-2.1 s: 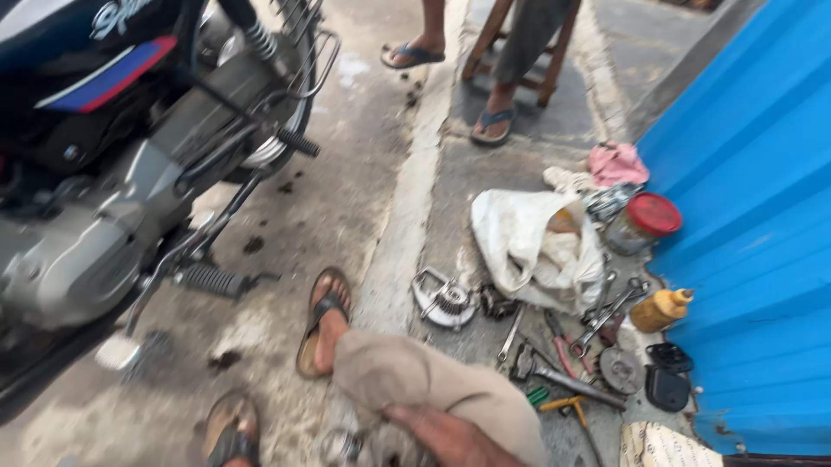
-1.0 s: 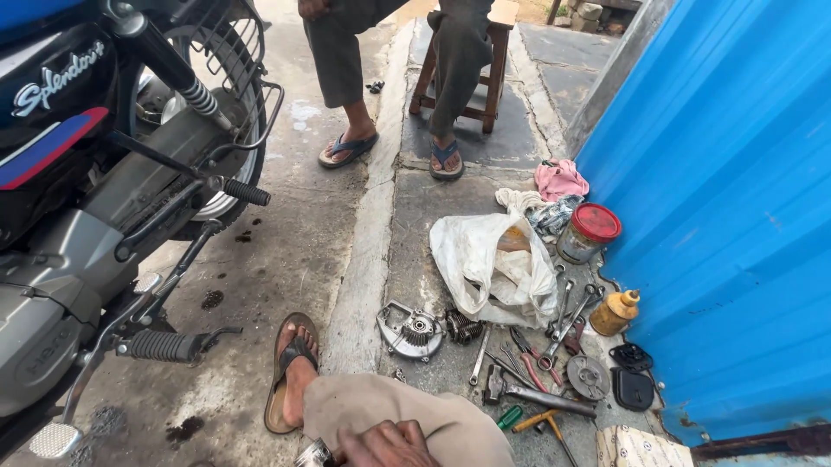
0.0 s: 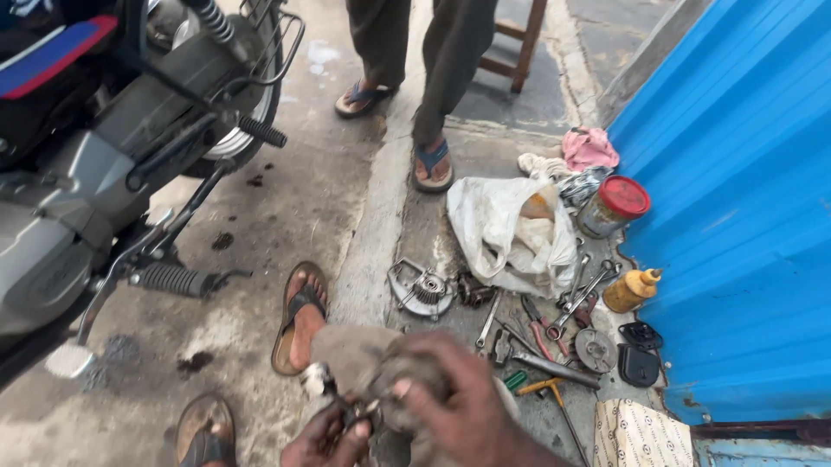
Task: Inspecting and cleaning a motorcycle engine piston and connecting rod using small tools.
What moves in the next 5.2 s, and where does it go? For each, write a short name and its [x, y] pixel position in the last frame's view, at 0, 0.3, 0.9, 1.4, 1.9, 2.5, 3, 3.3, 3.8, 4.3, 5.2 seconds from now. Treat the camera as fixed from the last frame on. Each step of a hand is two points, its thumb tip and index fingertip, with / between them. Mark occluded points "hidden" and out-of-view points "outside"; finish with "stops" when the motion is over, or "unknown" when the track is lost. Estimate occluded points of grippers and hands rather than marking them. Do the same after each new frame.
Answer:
piston with connecting rod and crankshaft: [332, 396] [347, 365] [334, 395] [330, 409] [350, 398] [363, 363] [357, 356] [351, 353] [348, 360] [344, 366] [343, 354]
dirty gray rag: [406, 387] [406, 372] [372, 417] [355, 410] [387, 381] [402, 394] [393, 389] [423, 389] [403, 401] [377, 423] [405, 463]
flat metal file: hidden hidden hidden [544, 465] [544, 465] [544, 465] [544, 465] [544, 465] [544, 465] [544, 465] outside
left hand: [362, 423]/[354, 396] [379, 393]/[374, 363] [374, 406]/[354, 379] [352, 405]/[332, 382] [366, 395]/[354, 375] [378, 372]/[372, 351] [375, 372]/[371, 345] [373, 365]/[368, 344] [369, 371]/[362, 351] [375, 382]/[372, 362] [370, 376]/[361, 351]
right hand: [408, 395]/[404, 363] [412, 383]/[413, 345] [390, 420]/[351, 380] [353, 423]/[362, 392] [378, 381]/[384, 365] [398, 383]/[396, 369] [384, 385]/[388, 352] [411, 382]/[421, 347] [385, 409]/[395, 399] [376, 385]/[374, 358] outside

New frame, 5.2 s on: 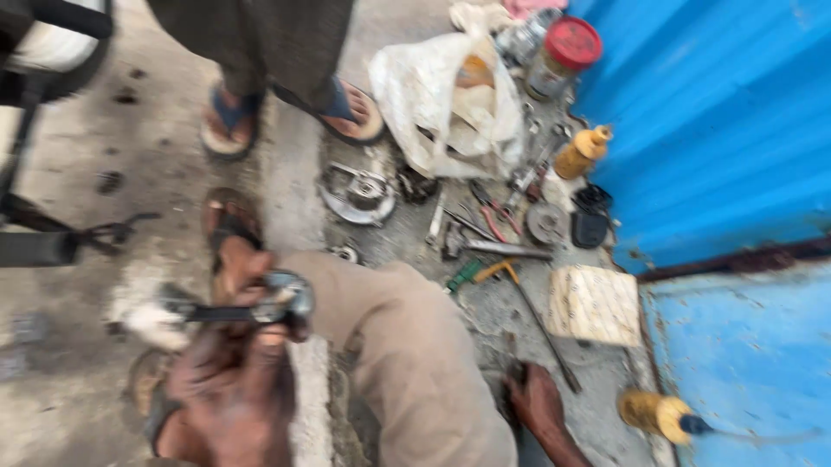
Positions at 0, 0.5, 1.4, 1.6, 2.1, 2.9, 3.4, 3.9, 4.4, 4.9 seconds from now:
piston with connecting rod and crankshaft: [234, 311] [253, 313] [264, 342] [264, 337] [267, 342] [263, 345] [267, 345] [271, 329] [274, 337] [278, 338]
flat metal file: [512, 363] [482, 364] [305, 370] [297, 369] [298, 380] [295, 368] [296, 366] [365, 368] [341, 361] [340, 361]
left hand: [276, 329]/[261, 301] [295, 330]/[279, 295] [305, 350]/[289, 314] [304, 348]/[289, 312] [307, 348]/[293, 316] [302, 353]/[291, 319] [308, 352]/[294, 316] [320, 347]/[305, 307] [325, 347]/[305, 313] [331, 345]/[305, 312]

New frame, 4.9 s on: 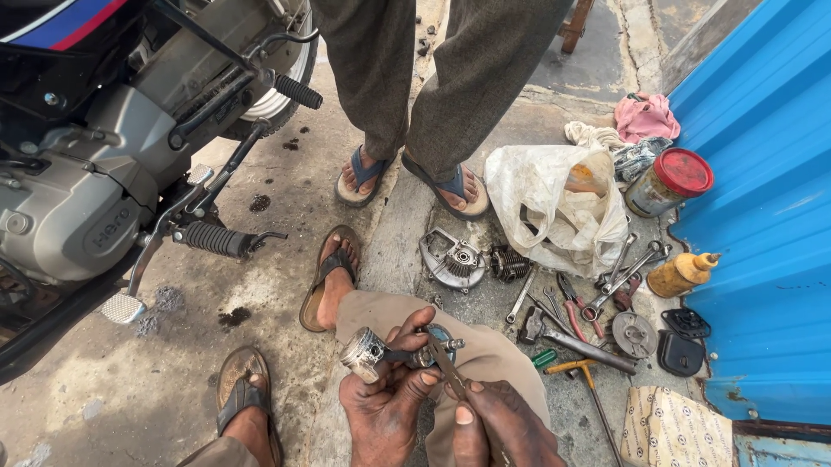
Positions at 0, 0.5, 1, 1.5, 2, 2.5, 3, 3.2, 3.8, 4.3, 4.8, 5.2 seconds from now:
flat metal file: [457, 384] [455, 382] [452, 387] [457, 389] [459, 397] [456, 396] [453, 391] [453, 395] [453, 402] [455, 404] [449, 375] [437, 381]
left hand: [436, 373]/[422, 339] [434, 372]/[421, 338] [433, 373]/[419, 338] [434, 374]/[419, 340] [425, 370]/[413, 335] [421, 371]/[411, 337] [424, 375]/[415, 340] [424, 373]/[413, 339] [425, 374]/[416, 339] [419, 374]/[417, 339] [419, 376]/[414, 344] [414, 370]/[413, 344]
right hand: [470, 403]/[476, 383] [464, 400]/[469, 377] [464, 409]/[469, 387] [469, 407]/[478, 383] [476, 419]/[487, 399] [471, 414]/[479, 394] [462, 404]/[467, 385] [461, 409]/[466, 390] [459, 414]/[465, 396] [460, 411]/[469, 396] [456, 378]/[461, 364] [428, 397]/[435, 379]

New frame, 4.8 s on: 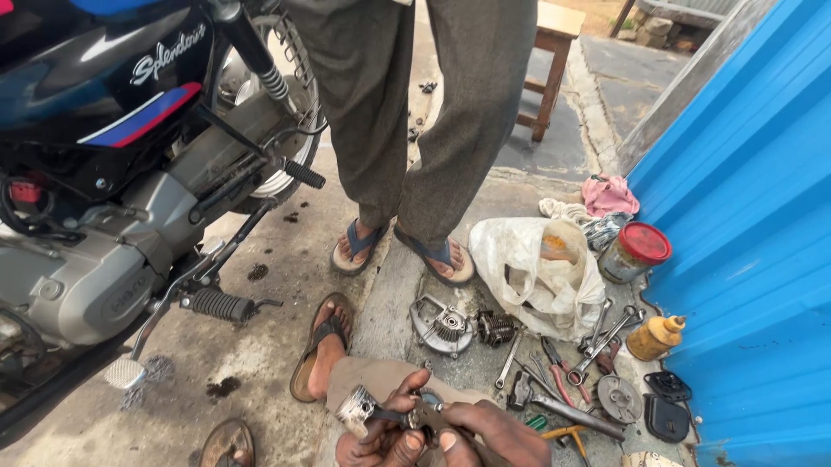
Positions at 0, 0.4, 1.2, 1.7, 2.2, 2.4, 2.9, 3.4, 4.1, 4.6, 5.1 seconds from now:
piston with connecting rod and crankshaft: [386, 414] [382, 414] [381, 411] [376, 420] [373, 426] [374, 425] [370, 430] [369, 433] [374, 431] [372, 432] [369, 437]
flat metal file: [441, 425] [430, 431] [441, 456] outside [408, 446] [406, 441] [404, 445] [399, 447] [406, 443] [403, 443] [403, 454]
left hand: [413, 432]/[408, 399] [408, 428]/[407, 401] [410, 434]/[407, 400] [406, 442]/[403, 404] [400, 446]/[397, 410] [401, 446]/[401, 412] [398, 452]/[399, 416] [397, 452]/[397, 418] [401, 448]/[399, 416] [402, 453]/[400, 417] [395, 452]/[394, 418]
right hand: [448, 429]/[452, 414] [423, 447]/[428, 428] [442, 453]/[439, 427] [437, 460]/[434, 430] outside/[410, 458] outside/[407, 458] outside/[402, 466] outside outside/[405, 464] outside/[404, 464] outside/[400, 463]

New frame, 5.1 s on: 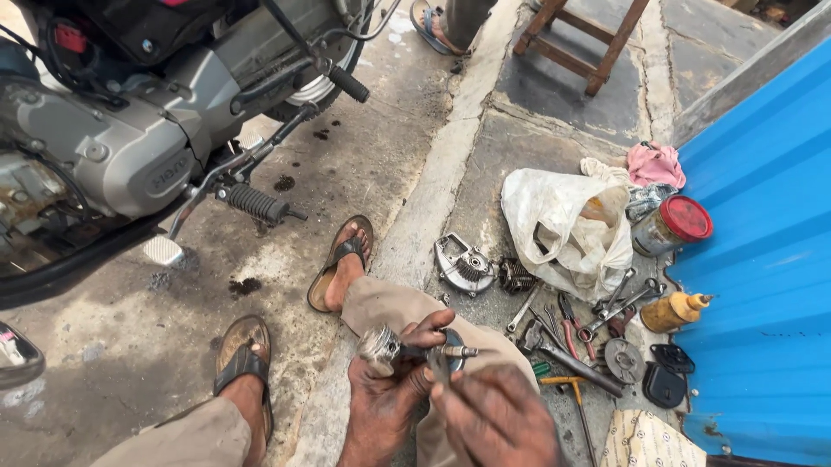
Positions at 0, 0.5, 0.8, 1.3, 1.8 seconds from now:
piston with connecting rod and crankshaft: [409, 350] [409, 332] [410, 340] [418, 338] [417, 348]
flat metal file: [441, 371] [472, 377] [453, 366] [494, 385] [450, 367]
left hand: [434, 368]/[435, 338] [435, 357]/[433, 321] [440, 361]/[433, 327] [449, 366]/[445, 331] [444, 368]/[444, 335]
right hand: [442, 398]/[440, 377] [480, 389]/[483, 364] [451, 377]/[459, 360] [489, 382]/[495, 359] [453, 404]/[458, 380]

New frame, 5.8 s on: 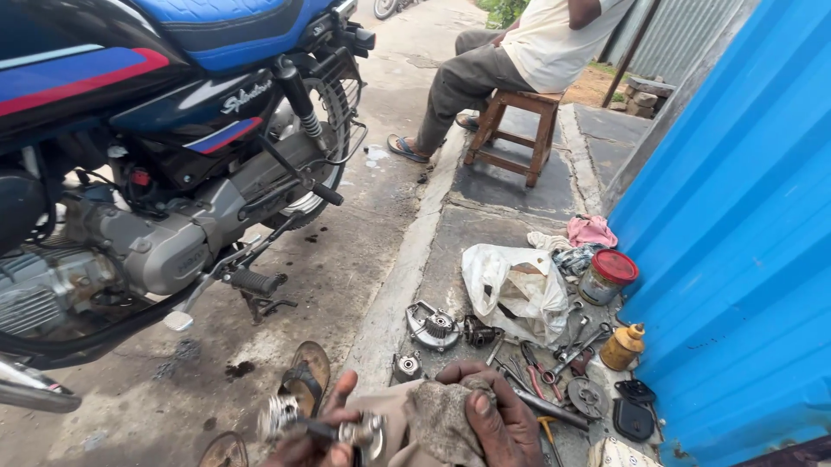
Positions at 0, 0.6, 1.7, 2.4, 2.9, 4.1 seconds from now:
piston with connecting rod and crankshaft: [318, 427] [433, 323] [423, 302] [413, 345] [426, 357] [421, 351]
dirty gray rag: [444, 415] [539, 329] [557, 235] [427, 345] [452, 372] hidden
left hand: [326, 464]/[333, 437] [455, 331]/[461, 316] [441, 315]/[444, 299] [439, 365]/[437, 354] [444, 375]/[442, 354] [431, 365]/[427, 345]
right hand: [476, 391]/[454, 388] [587, 302]/[576, 305] [575, 206]/[582, 197] [429, 361]/[434, 320] [438, 384]/[459, 344] [463, 384]/[461, 382]

